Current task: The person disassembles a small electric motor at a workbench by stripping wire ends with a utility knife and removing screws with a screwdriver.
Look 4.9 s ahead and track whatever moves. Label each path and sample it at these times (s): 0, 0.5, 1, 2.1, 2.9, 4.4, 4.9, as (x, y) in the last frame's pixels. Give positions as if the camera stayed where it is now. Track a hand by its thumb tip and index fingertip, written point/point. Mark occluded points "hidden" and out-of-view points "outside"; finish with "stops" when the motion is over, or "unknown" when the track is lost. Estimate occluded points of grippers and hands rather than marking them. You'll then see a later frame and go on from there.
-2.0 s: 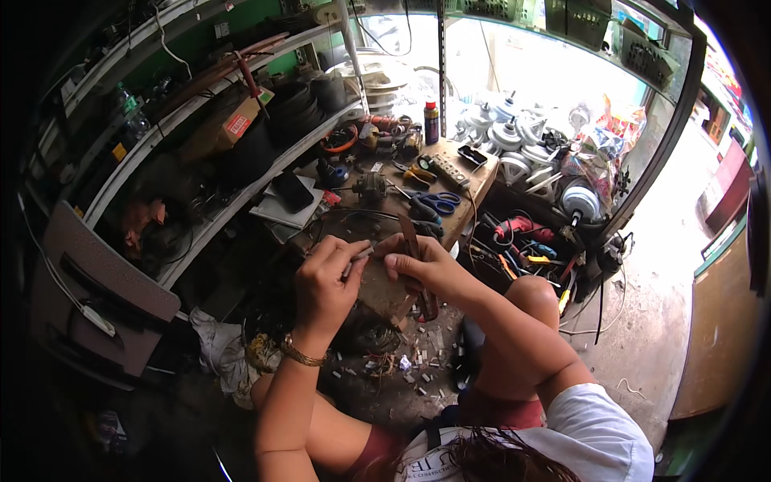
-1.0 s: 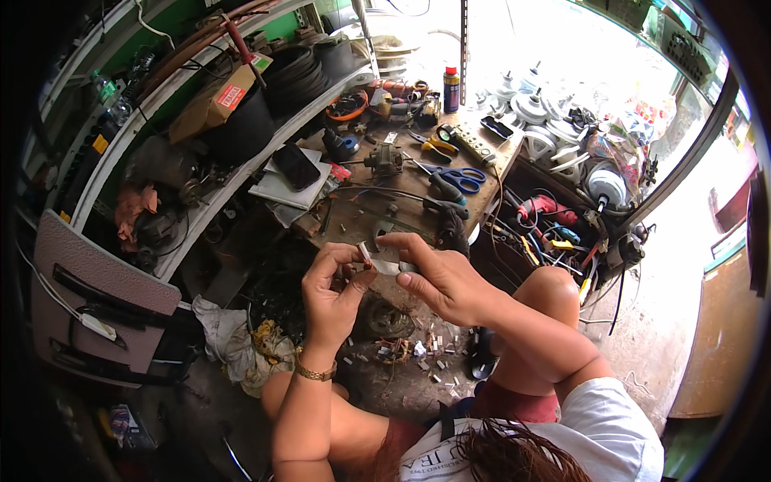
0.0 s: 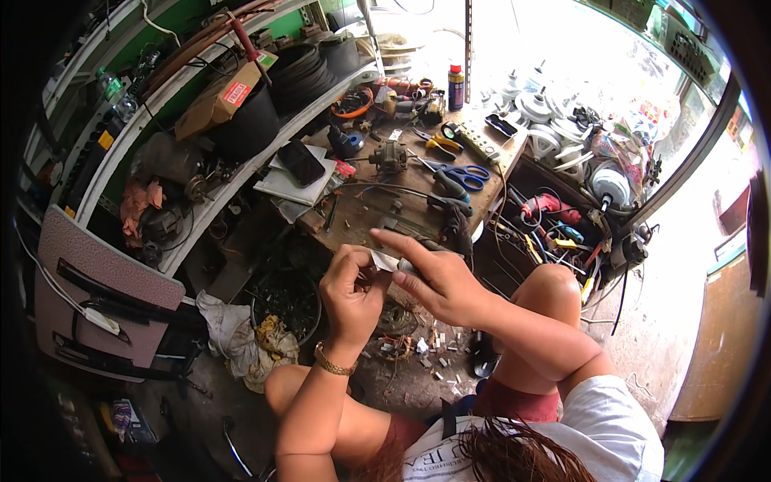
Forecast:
red-handled utility knife: (405, 265) (405, 272) (411, 271) (414, 290) (404, 275) (416, 279) (443, 278)
small copper winding piece: (366, 261) (362, 260) (364, 259) (379, 278) (374, 266) (353, 252) (202, 270)
left hand: (386, 267)/(376, 262) (379, 260)/(368, 258) (376, 263)/(372, 257) (381, 290)/(380, 288) (386, 269)/(380, 270) (347, 259)/(350, 259) (192, 270)/(195, 275)
right hand: (398, 276)/(382, 233) (401, 283)/(378, 245) (407, 284)/(383, 249) (406, 306)/(382, 255) (396, 286)/(380, 244) (417, 286)/(412, 268) (435, 292)/(429, 271)

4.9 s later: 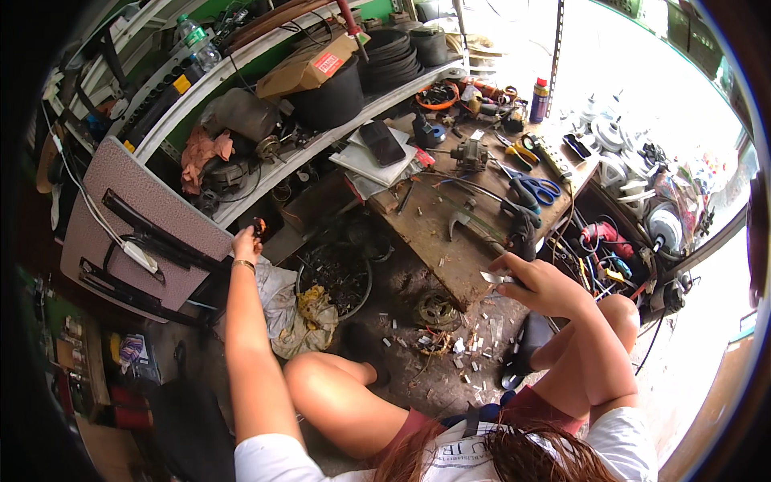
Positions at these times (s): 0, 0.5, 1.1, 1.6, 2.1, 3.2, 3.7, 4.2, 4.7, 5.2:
red-handled utility knife: (508, 280) (512, 264) (511, 286) (510, 274) (496, 271) (499, 271) (499, 279) (496, 286) (498, 263) (494, 277)
small copper winding piece: hidden (380, 227) (465, 270) (468, 250) (470, 271) (460, 238) (465, 251) (463, 258) (461, 254) (456, 246)
left hand: (249, 223)/(252, 229) (372, 221)/(385, 219) (464, 249)/(466, 246) (463, 251)/(472, 252) (471, 260)/(470, 275) (458, 253)/(461, 248) (459, 263)/(461, 257) (458, 268)/(458, 262) (460, 266)/(455, 260) (457, 260)/(452, 257)
right hand: (499, 291)/(497, 270) (483, 245)/(478, 236) (477, 269)/(473, 262) (478, 261)/(478, 255) (490, 268)/(491, 257) (488, 282)/(481, 244) (486, 287)/(479, 260) (483, 297)/(480, 269) (494, 273)/(484, 251) (485, 284)/(480, 248)

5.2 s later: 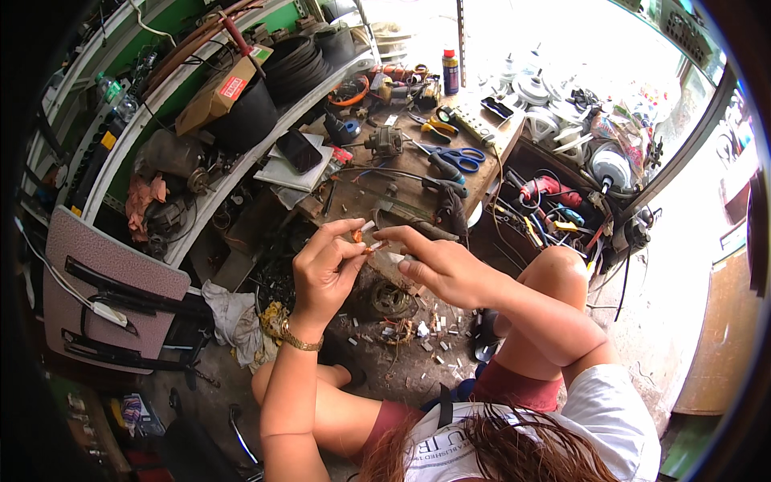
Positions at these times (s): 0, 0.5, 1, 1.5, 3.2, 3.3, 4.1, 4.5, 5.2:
red-handled utility knife: (407, 259) (423, 257) (410, 253) (408, 273) (399, 274) (399, 272) (433, 239) (428, 235) (431, 242)
small copper winding piece: (361, 237) (379, 244) (370, 249) (371, 243) (376, 259) (376, 257) (355, 228) (376, 241) (383, 247)
left hand: (367, 251)/(358, 249) (380, 250)/(371, 246) (373, 253)/(365, 246) (373, 249)/(365, 244) (375, 265)/(369, 257) (375, 263)/(369, 255) (348, 231)/(347, 231) (385, 249)/(375, 249) (377, 241)/(374, 236)
right hand: (398, 269)/(387, 233) (397, 259)/(406, 248) (405, 260)/(393, 234) (400, 273)/(389, 245) (396, 285)/(403, 267) (396, 281)/(404, 265) (407, 254)/(414, 231) (404, 248)/(406, 236) (403, 254)/(416, 236)

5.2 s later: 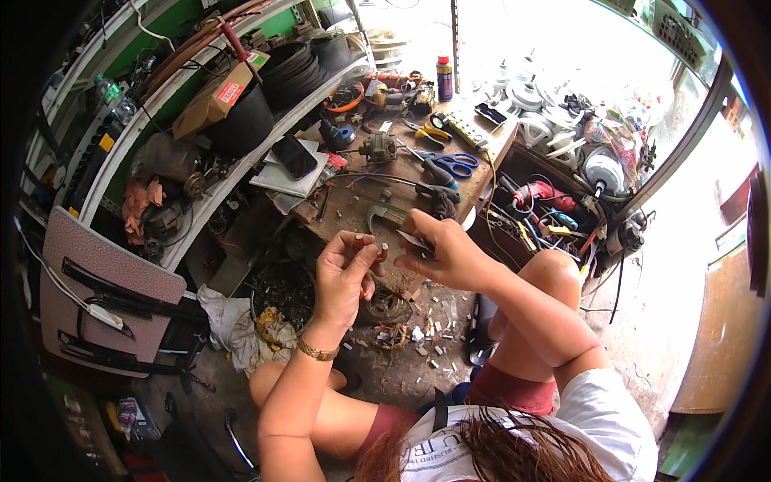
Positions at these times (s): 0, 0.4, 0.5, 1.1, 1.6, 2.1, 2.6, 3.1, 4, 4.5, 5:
red-handled utility knife: (424, 246) (425, 252) (423, 251) (416, 258) (412, 257) (436, 223) (442, 223) (419, 253) (413, 250) (392, 251) (395, 241)
small copper winding piece: (377, 252) (378, 252) (387, 252) (384, 262) (390, 264) (391, 257) (212, 263) hidden hidden hidden hidden
small copper winding piece: hidden hidden hidden hidden hidden hidden hidden (342, 241) (382, 247) (354, 231) (362, 238)
left hand: (371, 246)/(368, 241) (376, 248)/(368, 247) (380, 252)/(375, 249) (363, 254)/(375, 250) (396, 271)/(396, 263) (387, 269)/(382, 267) (202, 257)/(210, 265) (325, 243)/(324, 212) (363, 238)/(381, 240) (344, 239)/(364, 232) (358, 251)/(370, 238)
right hand: (396, 258)/(409, 240) (400, 261)/(400, 244) (403, 263)/(408, 249) (401, 266)/(407, 249) (398, 261)/(407, 258) (416, 235)/(415, 236) (425, 233)/(422, 230) (380, 248)/(377, 243) (390, 259)/(387, 227) (383, 260)/(381, 222) (387, 251)/(386, 220)

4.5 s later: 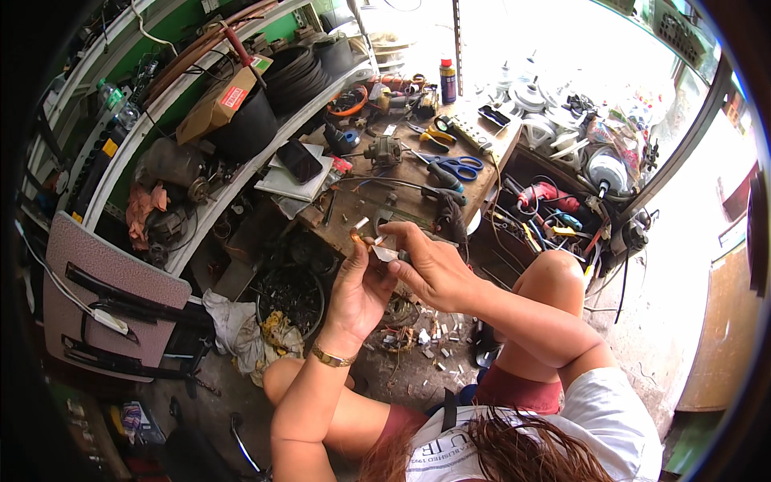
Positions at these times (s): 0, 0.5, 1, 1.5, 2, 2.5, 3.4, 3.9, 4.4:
red-handled utility knife: (400, 255) (403, 245) (413, 249) (404, 250) (400, 250) (399, 254) (428, 249) (405, 258) (405, 259)
small copper winding piece: (361, 235) (370, 243) (374, 243) (373, 243) (359, 239) (359, 239) (374, 256) (375, 243) (375, 245)
left hand: (352, 244)/(371, 236) (366, 255)/(378, 242) (358, 247)/(378, 242) (373, 251)/(380, 247) (351, 247)/(365, 240) (359, 251)/(370, 237) (363, 252)/(378, 256) (385, 256)/(384, 260) (389, 258)/(385, 258)
right hand: (392, 265)/(389, 226) (396, 255)/(394, 225) (393, 261)/(392, 242) (390, 255)/(391, 250) (396, 257)/(385, 220) (392, 264)/(380, 230) (423, 247)/(417, 235) (397, 267)/(388, 235) (397, 269)/(387, 235)

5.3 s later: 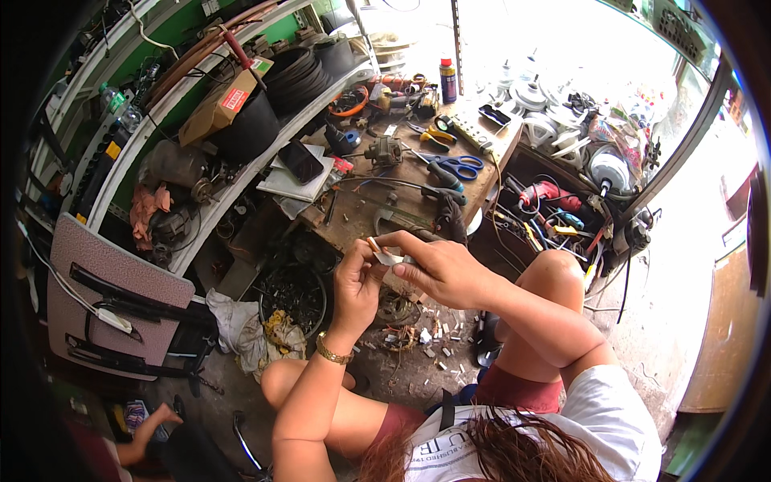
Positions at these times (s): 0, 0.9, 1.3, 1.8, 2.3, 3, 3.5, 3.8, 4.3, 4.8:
red-handled utility knife: (404, 259) (405, 259) (404, 261) (397, 257) (454, 241) (448, 216) (473, 225) (483, 195) (476, 158) (458, 144)
small copper winding piece: (372, 246) (374, 247) (373, 248) (373, 250) (374, 259) (213, 264) hidden hidden hidden hidden
left hand: (389, 260)/(385, 258) (391, 261)/(381, 260) (391, 260)/(381, 260) (388, 258)/(382, 258) (370, 270)/(372, 265) (212, 270)/(214, 279) (344, 263)/(338, 262) (349, 252)/(346, 229) (354, 262)/(342, 243) (385, 262)/(377, 238)
right hand: (398, 269)/(388, 243) (397, 270)/(386, 242) (395, 271)/(385, 241) (393, 266)/(381, 242) (442, 248)/(452, 233) (443, 231)/(435, 200) (473, 175)/(467, 184) (476, 184)/(472, 190) (479, 171)/(478, 159) (457, 162)/(450, 147)

